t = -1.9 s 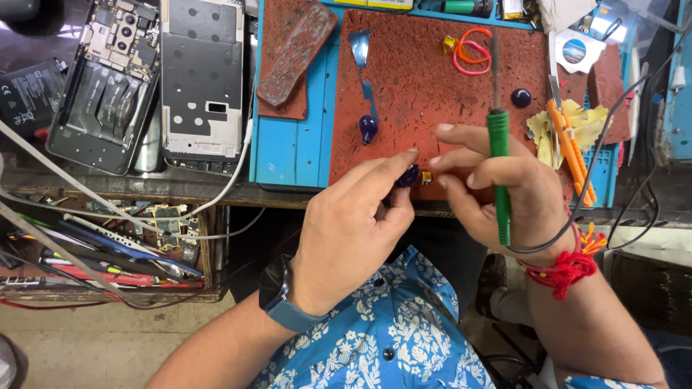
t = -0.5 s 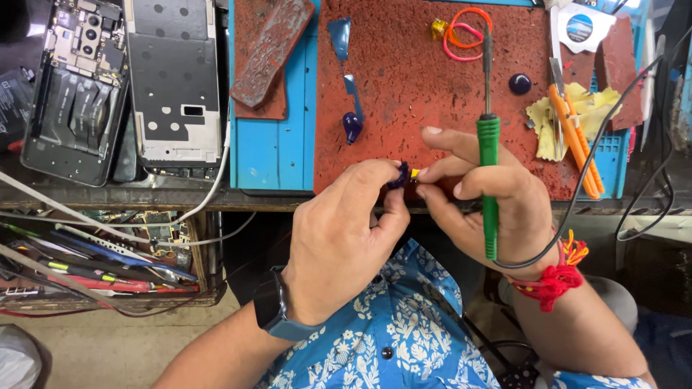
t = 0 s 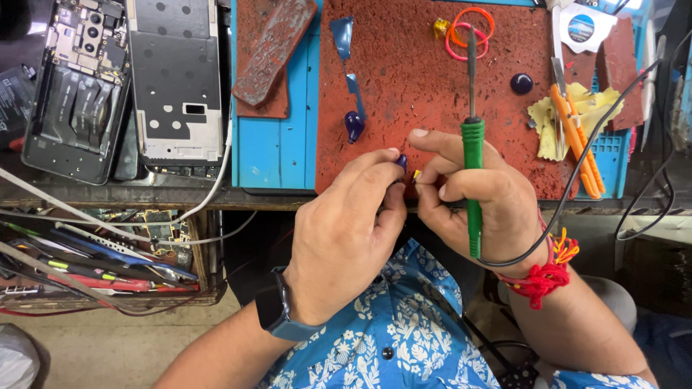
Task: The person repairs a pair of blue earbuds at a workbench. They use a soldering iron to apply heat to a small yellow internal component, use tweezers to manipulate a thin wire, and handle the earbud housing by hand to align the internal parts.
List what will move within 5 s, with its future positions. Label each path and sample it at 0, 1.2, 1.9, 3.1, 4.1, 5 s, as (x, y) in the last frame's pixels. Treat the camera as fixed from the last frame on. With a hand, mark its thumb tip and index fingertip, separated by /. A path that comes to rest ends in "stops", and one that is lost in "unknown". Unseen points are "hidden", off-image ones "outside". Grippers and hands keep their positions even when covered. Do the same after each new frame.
green-handled soldering iron: (472, 146) (485, 143) (482, 126) (488, 118) (576, 168) (508, 235)
left hand: (399, 190)/(395, 164) (411, 210)/(411, 187) (399, 212)/(409, 187) (409, 212)/(411, 186) (411, 208)/(408, 195) (411, 208)/(405, 203)
right hand: (417, 182)/(456, 179) (420, 191)/(466, 178) (432, 180)/(468, 159) (434, 177)/(475, 153) (576, 222)/(563, 195) (476, 233)/(503, 231)

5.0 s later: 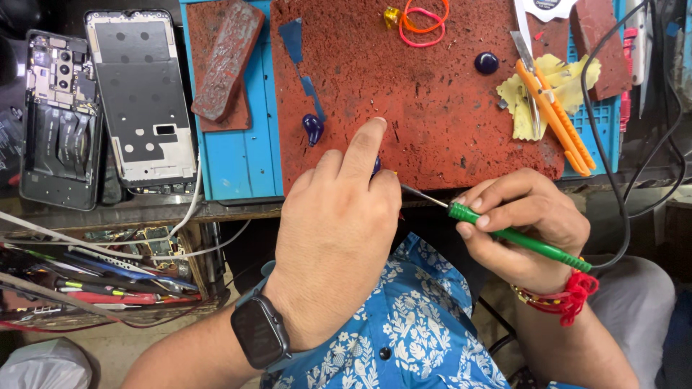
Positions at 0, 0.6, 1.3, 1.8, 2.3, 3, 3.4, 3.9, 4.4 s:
right hand: (460, 225)/(485, 221) (456, 222)/(481, 220) (457, 219)/(482, 217) (455, 221)/(481, 220) (456, 227)/(474, 226) (458, 229)/(474, 232) (457, 227)/(475, 228) stops

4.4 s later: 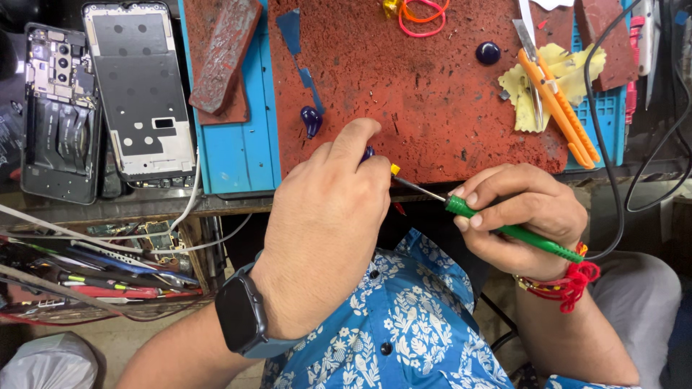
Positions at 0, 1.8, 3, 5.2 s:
green-handled soldering iron: (492, 223) (493, 224) (511, 219) hidden
left hand: (371, 193)/(370, 186) (374, 193)/(376, 176) (374, 195)/(377, 175) (338, 275)/(340, 262)
right hand: (459, 218)/(477, 220) (460, 220)/(478, 222) (478, 224)/(507, 221) outside

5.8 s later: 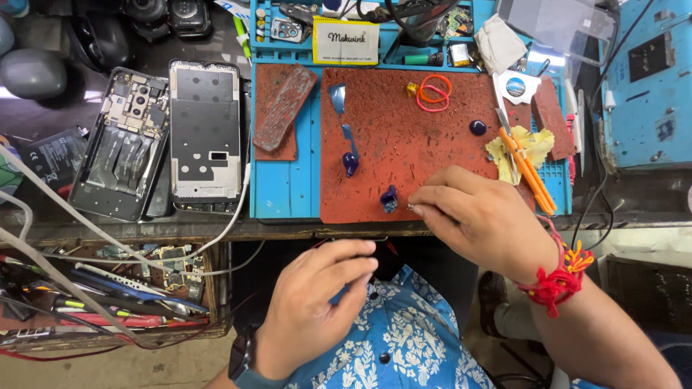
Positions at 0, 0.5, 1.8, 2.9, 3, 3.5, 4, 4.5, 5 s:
opened blue earbud housing: (389, 198) (409, 230) hidden hidden hidden hidden hidden hidden hidden
tiny yellow earbud battery: (411, 206) (422, 228) (424, 255) (433, 240) (434, 240) (430, 243) (424, 227) (434, 199) hidden
small yellow and silver battery: (411, 89) (411, 89) (411, 89) (411, 89) (411, 89) (411, 89) (411, 89) (411, 89) (426, 81)
left hand: (367, 279)/(370, 262) (419, 251)/(417, 216) (413, 265)/(413, 248) (421, 269)/(423, 230) (421, 269)/(423, 230) (418, 259)/(420, 232) (418, 243)/(421, 221) (428, 204)/(428, 195) (438, 169)/(439, 154)
right hand: (421, 214)/(417, 200) (429, 236)/(430, 223) (437, 265)/(436, 253) (446, 246)/(445, 228) (447, 245)/(446, 229) (446, 249)/(456, 234) (442, 231)/(471, 221) (438, 99)/(440, 93) (436, 88)/(439, 87)

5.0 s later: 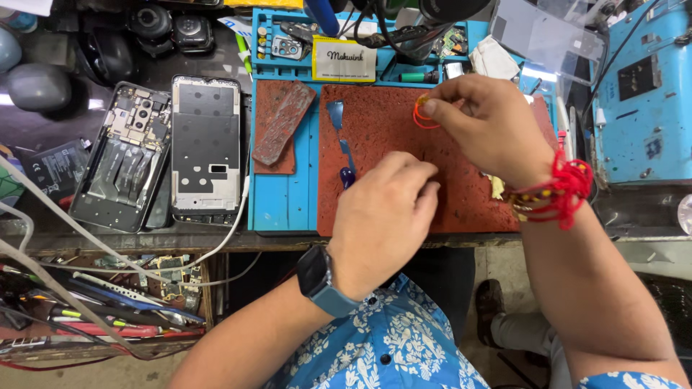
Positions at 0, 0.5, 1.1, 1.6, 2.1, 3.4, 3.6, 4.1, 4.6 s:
small yellow and silver battery: (422, 100) (435, 181) (441, 211) hidden hidden (414, 291) (414, 295) (415, 290) (414, 288)
strip of amber tape: hidden (445, 183) (452, 200) (449, 233) hidden hidden hidden hidden hidden
left hand: (434, 185)/(435, 171) (429, 197)/(435, 168) (426, 232)/(430, 214) (425, 253)/(431, 232) (426, 288)/(433, 270) (419, 308)/(412, 290) (417, 313)/(409, 291) (421, 307)/(429, 273) (419, 296)/(423, 272)
right hand: (432, 107)/(435, 106) (457, 190)/(447, 186) (459, 223)/(456, 193) (447, 247)/(453, 217) (433, 275)/(443, 264) (429, 300)/(428, 291) (430, 301)/(428, 296) (433, 294)/(429, 284) (430, 291)/(425, 286)

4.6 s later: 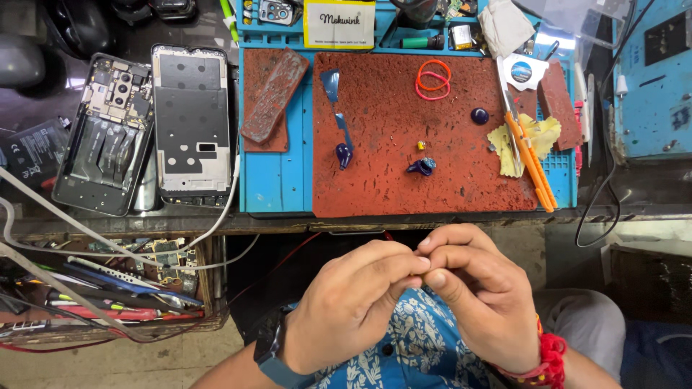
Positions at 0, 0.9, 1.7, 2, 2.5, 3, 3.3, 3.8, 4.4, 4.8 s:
small yellow and silver battery: (416, 280) (415, 276) (452, 303) (438, 302) (419, 288) (387, 275) (347, 204) hidden hidden hidden
strip of amber tape: hidden (426, 274) (460, 295) (448, 296) (452, 242) (456, 197) (458, 173) (437, 145) (432, 143) (432, 144)
left hand: (421, 284)/(425, 260) (421, 291)/(399, 286) (448, 322)/(450, 287) (433, 312)/(437, 289) (418, 296)/(417, 279) (387, 282)/(373, 277) (359, 215)/(344, 208) (383, 188)/(375, 176) (420, 145)/(413, 147) (420, 148)/(413, 146)
right hand: (432, 277)/(427, 271) (441, 268)/(444, 259) (463, 291)/(469, 278) (457, 293)/(464, 282) (433, 301)/(442, 292) (445, 290)/(446, 280) (481, 185)/(462, 180) (465, 134)/(443, 146) (463, 133)/(440, 146) (439, 146)/(432, 151)

